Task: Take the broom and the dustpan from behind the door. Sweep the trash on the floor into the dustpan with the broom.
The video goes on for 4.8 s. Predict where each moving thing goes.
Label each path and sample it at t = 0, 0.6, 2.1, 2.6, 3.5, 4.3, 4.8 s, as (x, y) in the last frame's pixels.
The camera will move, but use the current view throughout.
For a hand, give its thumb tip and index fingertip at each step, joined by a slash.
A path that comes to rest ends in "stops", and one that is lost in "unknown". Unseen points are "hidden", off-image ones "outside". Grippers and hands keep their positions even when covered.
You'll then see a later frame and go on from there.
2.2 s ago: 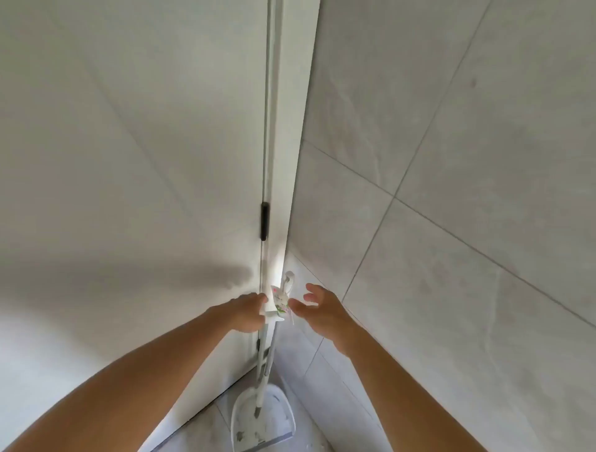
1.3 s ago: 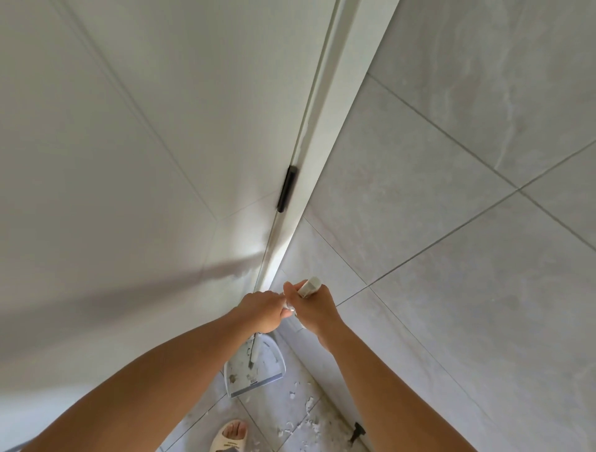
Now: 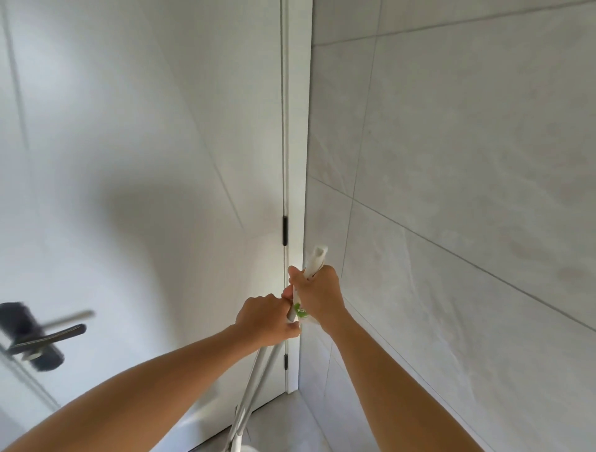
white long-handled dustpan: (240, 445) outside outside outside outside outside outside
white broom with paper tag: (273, 356) (175, 381) (242, 438) outside outside outside outside
left hand: (295, 321)/(282, 314) (228, 330)/(215, 325) (172, 355)/(149, 364) (145, 413)/(134, 415) (116, 445)/outside (158, 442)/(147, 444) (173, 422)/(169, 420)
right hand: (293, 271)/(295, 283) (209, 273)/(213, 287) (250, 324)/(259, 348) (283, 381)/(298, 413) outside outside outside

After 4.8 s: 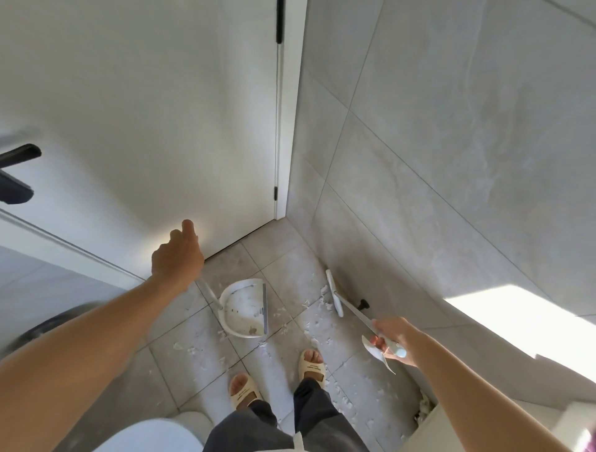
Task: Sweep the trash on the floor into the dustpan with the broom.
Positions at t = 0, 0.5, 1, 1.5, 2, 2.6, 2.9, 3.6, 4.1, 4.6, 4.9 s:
white long-handled dustpan: (243, 308) (247, 288) (240, 286) (242, 289) (250, 291) (252, 293) (249, 295) (240, 293) (242, 292) (260, 290) (267, 293)
white broom with paper tag: (361, 317) (337, 315) (338, 311) (333, 320) (342, 319) (334, 321) (312, 327) (320, 312) (318, 304) (318, 311) (342, 295)
left hand: (191, 239)/(185, 237) (196, 248)/(194, 246) (203, 242)/(201, 241) (207, 245)/(204, 243) (209, 247)/(206, 247) (212, 250)/(208, 249) (209, 250)/(206, 250) (204, 251)/(202, 249) (204, 253)/(201, 254) (206, 255)/(203, 255) (201, 262)/(199, 262)
right hand: (374, 332)/(371, 331) (339, 333)/(338, 332) (363, 348)/(357, 335) (350, 357)/(355, 355) (350, 345)/(349, 352) (345, 357)/(343, 357) (339, 354)/(334, 355) (344, 342)/(342, 341) (338, 326)/(333, 326) (336, 335)/(332, 338) (374, 319)/(371, 322)

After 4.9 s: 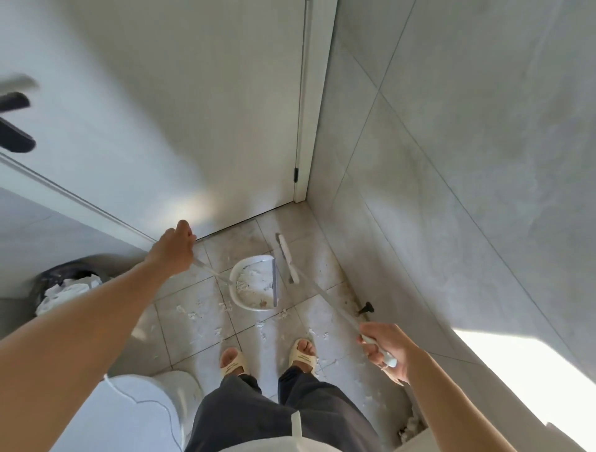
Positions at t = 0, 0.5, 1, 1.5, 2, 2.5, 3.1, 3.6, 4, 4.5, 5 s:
white long-handled dustpan: (252, 283) (202, 297) (114, 308) (88, 311) (122, 307) (125, 323) (123, 327) (100, 333) (82, 337) (103, 300) (130, 297)
white broom with paper tag: (332, 302) (295, 271) (219, 259) (232, 269) (236, 281) (247, 287) (220, 312) (188, 311) (171, 265) (132, 227) (119, 237)
left hand: (187, 240)/(185, 240) (102, 254)/(90, 258) (28, 286)/(21, 287) (17, 269)/(20, 281) (33, 272)/(34, 280) (47, 277)/(47, 285) (44, 295)/(44, 295) (49, 294)/(49, 296) (30, 296)/(31, 299) (20, 301)/(25, 308) (61, 396)/(80, 397)
right hand: (360, 336)/(356, 338) (318, 299)/(316, 301) (236, 276)/(241, 272) (270, 270)/(269, 273) (265, 297)/(262, 294) (283, 290)/(281, 295) (254, 320)/(258, 324) (218, 317)/(220, 318) (200, 263)/(206, 270) (158, 215)/(168, 221) (140, 219)/(144, 216)

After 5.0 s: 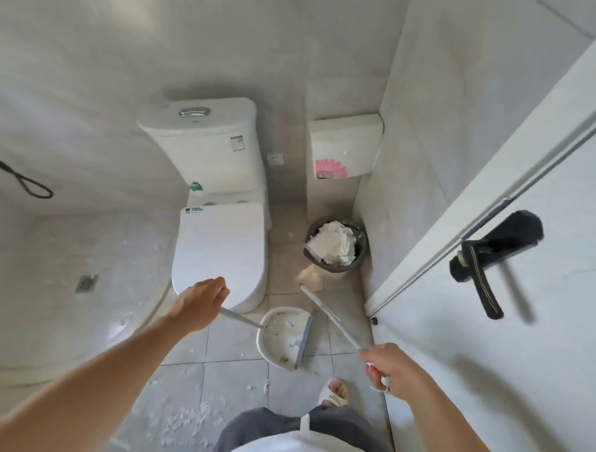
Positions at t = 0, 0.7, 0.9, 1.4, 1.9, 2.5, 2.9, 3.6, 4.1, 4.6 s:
white long-handled dustpan: (282, 337) (159, 413) (175, 380) (222, 310) (216, 324) (185, 434) outside outside outside outside
white broom with paper tag: (346, 334) (288, 310) (280, 270) (285, 205) (280, 248) (292, 330) (299, 352) (302, 384) (302, 374) (293, 369)
left hand: (224, 288)/(219, 297) (89, 365)/(98, 382) (91, 362)/(104, 372) (116, 348)/(127, 362) (115, 363)/(127, 375) outside outside outside outside outside
right hand: (362, 359)/(364, 365) (306, 307)/(307, 309) (300, 276)/(298, 277) (295, 217)/(291, 214) (295, 260)/(292, 261) (320, 339)/(316, 341) (337, 360)/(334, 365) (335, 385)/(333, 390) (330, 390)/(328, 394) (330, 369)/(327, 372)

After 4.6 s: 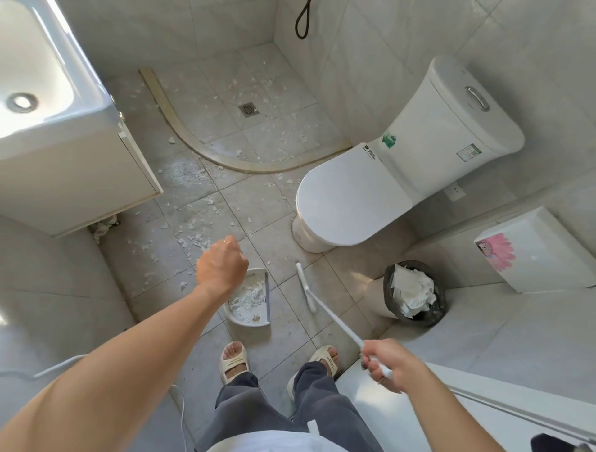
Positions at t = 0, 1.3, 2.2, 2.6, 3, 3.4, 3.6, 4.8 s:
white long-handled dustpan: (247, 298) (278, 288) (227, 383) (221, 395) (218, 401) (216, 402) (215, 404) (214, 413)
white broom with paper tag: (340, 322) (331, 236) (303, 271) (289, 311) (284, 308) (276, 319) (275, 330) (270, 283)
left hand: (229, 248)/(232, 256) (208, 282)/(209, 293) (138, 409)/(148, 415) (136, 422)/(143, 424) (132, 425)/(140, 427) (132, 417)/(139, 419) (130, 418)/(137, 422) outside
right hand: (363, 358)/(360, 356) (360, 249)/(354, 254) (339, 269)/(338, 270) (315, 304)/(314, 309) (315, 305)/(315, 312) (311, 301)/(309, 307) (309, 322)/(308, 329) (307, 257)/(304, 264)

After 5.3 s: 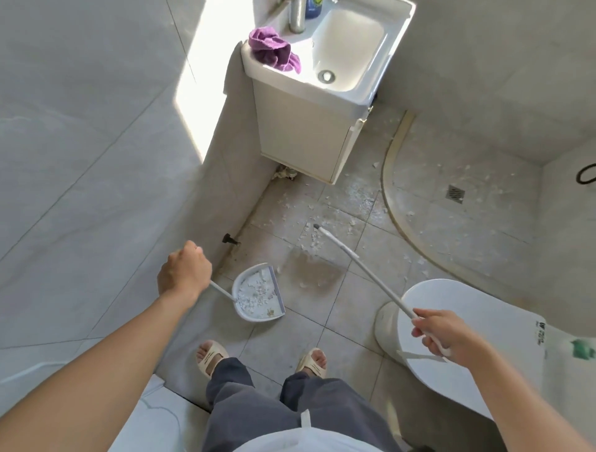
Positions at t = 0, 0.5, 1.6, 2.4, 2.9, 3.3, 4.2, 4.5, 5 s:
white long-handled dustpan: (257, 293) (273, 289) (262, 285) (218, 287) (193, 286) (205, 277) (238, 267) (217, 283) (214, 287)
white broom with paper tag: (382, 285) (366, 316) (342, 266) (299, 300) (268, 297) (302, 269) (306, 209) (305, 223) (298, 248)
left hand: (194, 249)/(193, 258) (211, 242)/(208, 251) (178, 249)/(179, 257) (166, 250)/(166, 257) (154, 248)/(158, 252) (156, 237)/(158, 242) (128, 291)/(137, 304) (116, 294)/(125, 306) (104, 305)/(113, 316)
right hand: (417, 322)/(412, 313) (378, 353)/(370, 350) (363, 296)/(358, 290) (313, 342)/(307, 336) (290, 338)/(284, 340) (341, 286)/(340, 291) (332, 230)/(326, 233) (340, 232)/(333, 237) (335, 251)/(330, 253)

